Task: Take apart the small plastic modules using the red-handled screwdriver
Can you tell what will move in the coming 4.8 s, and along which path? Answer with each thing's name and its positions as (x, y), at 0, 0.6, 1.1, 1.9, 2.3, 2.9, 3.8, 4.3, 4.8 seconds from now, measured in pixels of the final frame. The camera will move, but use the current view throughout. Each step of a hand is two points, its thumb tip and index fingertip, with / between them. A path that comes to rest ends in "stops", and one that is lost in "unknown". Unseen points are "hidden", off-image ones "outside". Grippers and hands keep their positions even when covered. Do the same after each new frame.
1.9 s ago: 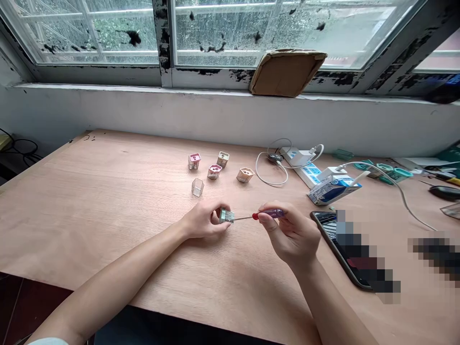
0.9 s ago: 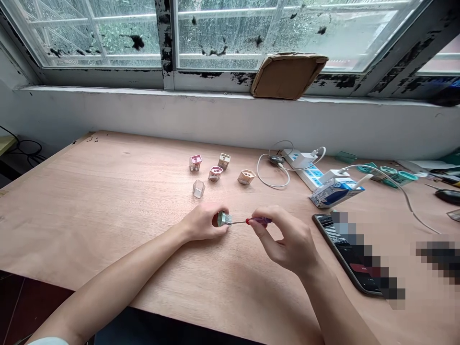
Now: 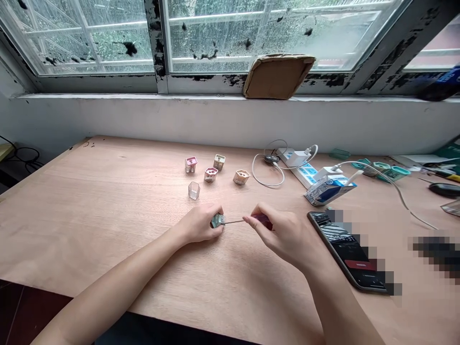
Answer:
red and purple handled screwdriver: (249, 219) (249, 219) (249, 220) (248, 221) (249, 220) (251, 205) (237, 207) stops
teal plastic sharpener module: (218, 221) (218, 220) (217, 220) (217, 220) (217, 220) (195, 193) (201, 198) stops
left hand: (219, 225)/(222, 221) (220, 226)/(221, 221) (219, 226)/(221, 220) (219, 226)/(222, 220) (219, 225)/(222, 220) (199, 198)/(196, 191) (206, 204)/(202, 195) stops
right hand: (247, 215)/(257, 224) (247, 218)/(253, 221) (247, 219)/(253, 225) (246, 219)/(254, 225) (246, 218)/(253, 225) (251, 206)/(254, 205) (237, 208)/(238, 208) (238, 209)/(238, 210) (240, 207)/(241, 206)

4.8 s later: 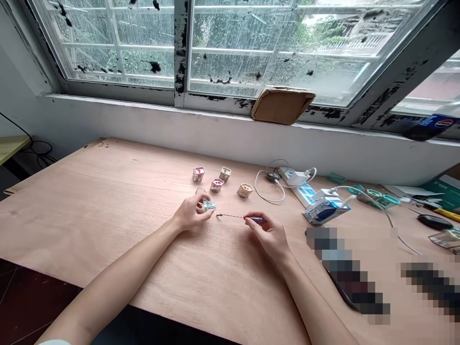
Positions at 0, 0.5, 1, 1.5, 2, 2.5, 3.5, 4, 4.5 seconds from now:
teal plastic sharpener module: (208, 205) (209, 207) (215, 212) (218, 215) (216, 213) stops
left hand: (212, 212)/(210, 203) (213, 213)/(211, 204) (219, 220)/(217, 210) (220, 222)/(219, 214) (219, 219)/(217, 210) stops
right hand: (245, 218)/(245, 217) (242, 224)/(242, 226) (242, 226)/(241, 226) (245, 223)/(244, 224) (250, 220)/(249, 221) (245, 221)/(244, 222) stops

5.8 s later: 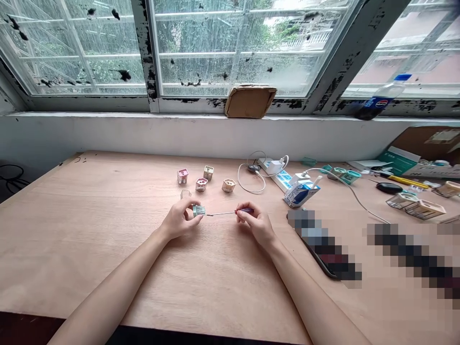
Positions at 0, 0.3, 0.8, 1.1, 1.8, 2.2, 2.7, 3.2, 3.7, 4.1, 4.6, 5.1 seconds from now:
red and purple handled screwdriver: (236, 212) (238, 212) (236, 212) (236, 211) (236, 208) (230, 214) (222, 212) stops
teal plastic sharpener module: (198, 210) (204, 217) (207, 218) (207, 219) (204, 215) (208, 219) (209, 223) (207, 220) (207, 222) (207, 224) (207, 224) (207, 218)
left hand: (200, 216)/(200, 207) (205, 222)/(208, 212) (207, 224)/(210, 213) (207, 222)/(212, 218) (204, 218)/(207, 218) (207, 222)/(212, 222) (207, 226)/(213, 226) (211, 226)/(209, 217) (209, 228)/(210, 219) (209, 229)/(210, 222) (210, 227)/(212, 225) (208, 222)/(213, 217)
right hand: (237, 211)/(237, 211) (237, 211)/(238, 211) (235, 211)/(236, 212) (235, 210)/(236, 211) (235, 210)/(235, 208) (230, 214)/(223, 211) (222, 222)/(212, 219) (220, 223)/(215, 226) (219, 225)/(214, 227) (219, 225)/(213, 228) (221, 224)/(212, 224) (222, 223)/(209, 215)

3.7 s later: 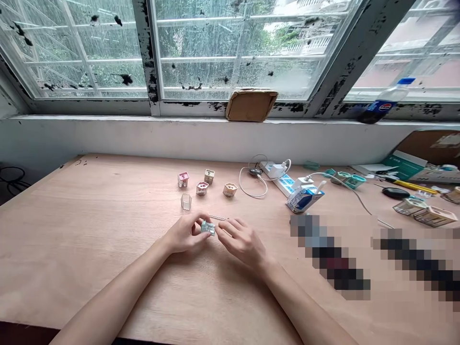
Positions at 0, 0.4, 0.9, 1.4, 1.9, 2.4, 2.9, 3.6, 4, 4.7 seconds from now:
red and purple handled screwdriver: (221, 219) (221, 219) (221, 219) (221, 219) (221, 219) (221, 219) (221, 219) (221, 219) (228, 223) (206, 283)
teal plastic sharpener module: (208, 228) (208, 230) (207, 230) (208, 224) (208, 223) (212, 224) (213, 226) (193, 208) (195, 211) (198, 214)
left hand: (210, 234)/(211, 224) (210, 235)/(211, 228) (210, 233)/(213, 231) (208, 228)/(213, 223) (209, 227)/(212, 223) (211, 229)/(213, 227) (212, 232)/(218, 228) (195, 211)/(193, 209) (199, 214)/(194, 211) (202, 218)/(198, 214)
right hand: (220, 231)/(214, 234) (220, 231)/(214, 234) (222, 230)/(212, 230) (223, 229)/(209, 221) (224, 229)/(210, 221) (218, 232)/(215, 218) (220, 233)/(216, 222) (229, 218)/(228, 213) (235, 223)/(234, 225) (218, 280)/(208, 257)

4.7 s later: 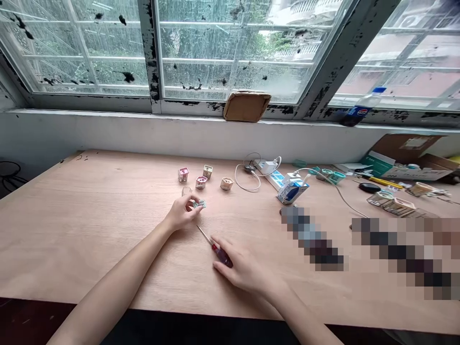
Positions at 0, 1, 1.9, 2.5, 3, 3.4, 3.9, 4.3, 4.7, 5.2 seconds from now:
red and purple handled screwdriver: (214, 246) (190, 253) (193, 236) (196, 233) (196, 231) (195, 231) (196, 232) (196, 232) (198, 233) (194, 233)
right hand: (218, 260)/(209, 241) (206, 275)/(192, 259) (200, 255)/(190, 249) (200, 253)/(191, 248) (200, 251)/(190, 245) (200, 251)/(190, 244) (200, 251)/(189, 243) (200, 250)/(191, 245) (203, 250)/(193, 246) (200, 252)/(194, 247)

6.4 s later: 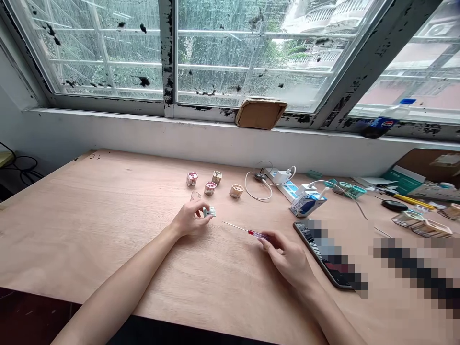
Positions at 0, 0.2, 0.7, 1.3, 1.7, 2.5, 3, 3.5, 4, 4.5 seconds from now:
red and purple handled screwdriver: (251, 232) (254, 223) (252, 208) (247, 214) (244, 215) (244, 216) (244, 215) (243, 216) (242, 216) (242, 220)
teal plastic sharpener module: (208, 212) (210, 213) (213, 222) (214, 225) stops
left hand: (211, 215)/(210, 213) (212, 216)/(211, 214) (215, 226)/(215, 223) (217, 227)/(219, 228) stops
right hand: (260, 238)/(259, 236) (265, 224)/(263, 221) (264, 202)/(262, 202) (256, 209)/(255, 208) (251, 211)/(249, 211) (250, 212)/(250, 212) (251, 212)/(249, 212) (250, 212)/(249, 212) (248, 213)/(246, 214) (244, 217)/(244, 219)

